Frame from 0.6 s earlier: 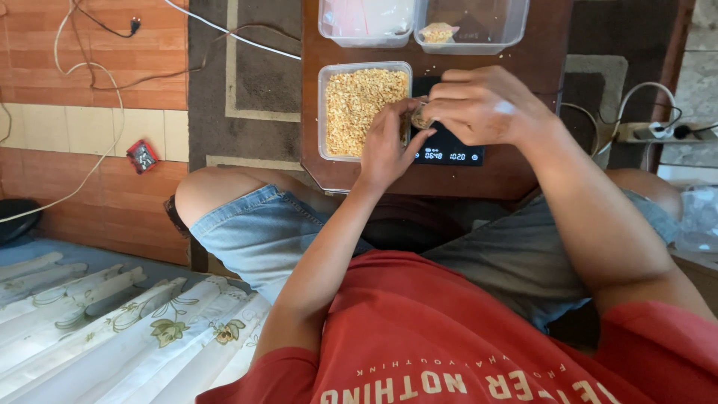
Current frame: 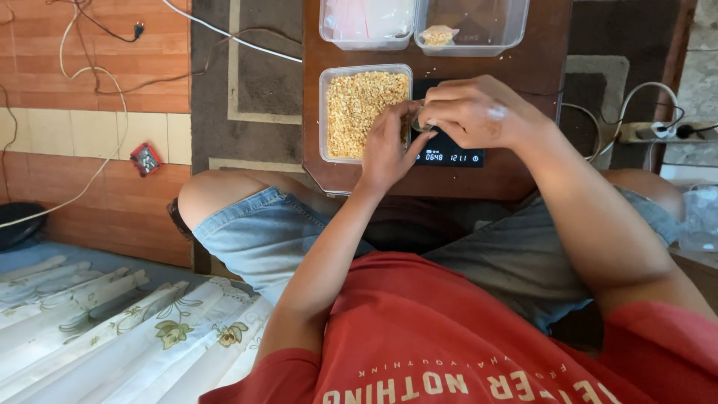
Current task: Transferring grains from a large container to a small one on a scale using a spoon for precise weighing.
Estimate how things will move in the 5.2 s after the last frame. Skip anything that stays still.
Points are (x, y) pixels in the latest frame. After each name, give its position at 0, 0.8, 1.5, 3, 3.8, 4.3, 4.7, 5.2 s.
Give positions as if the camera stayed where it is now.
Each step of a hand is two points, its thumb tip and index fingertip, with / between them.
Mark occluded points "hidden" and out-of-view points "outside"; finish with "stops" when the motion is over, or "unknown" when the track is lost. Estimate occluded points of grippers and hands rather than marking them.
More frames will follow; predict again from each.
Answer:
green plastic spoon: hidden (421, 116) (423, 112) (401, 65) (396, 81) (435, 71) (432, 108) (411, 76)
right hand: (437, 119)/(433, 126) (429, 109)/(438, 124) (434, 101)/(440, 121) (415, 49)/(402, 51) (415, 63)/(400, 70) (452, 37)/(440, 48) (447, 93)/(440, 100) (419, 66)/(411, 67)

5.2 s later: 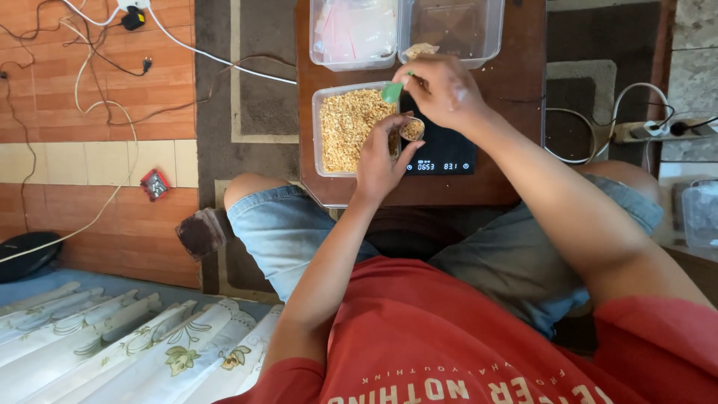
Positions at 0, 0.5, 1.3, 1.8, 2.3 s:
green plastic spoon: (396, 89) (387, 93) (415, 82) (414, 116) (418, 92)
right hand: (403, 79)/(396, 80) (401, 78)/(387, 81) (431, 53)/(420, 63) (419, 99)/(418, 105) (434, 64)/(422, 74)

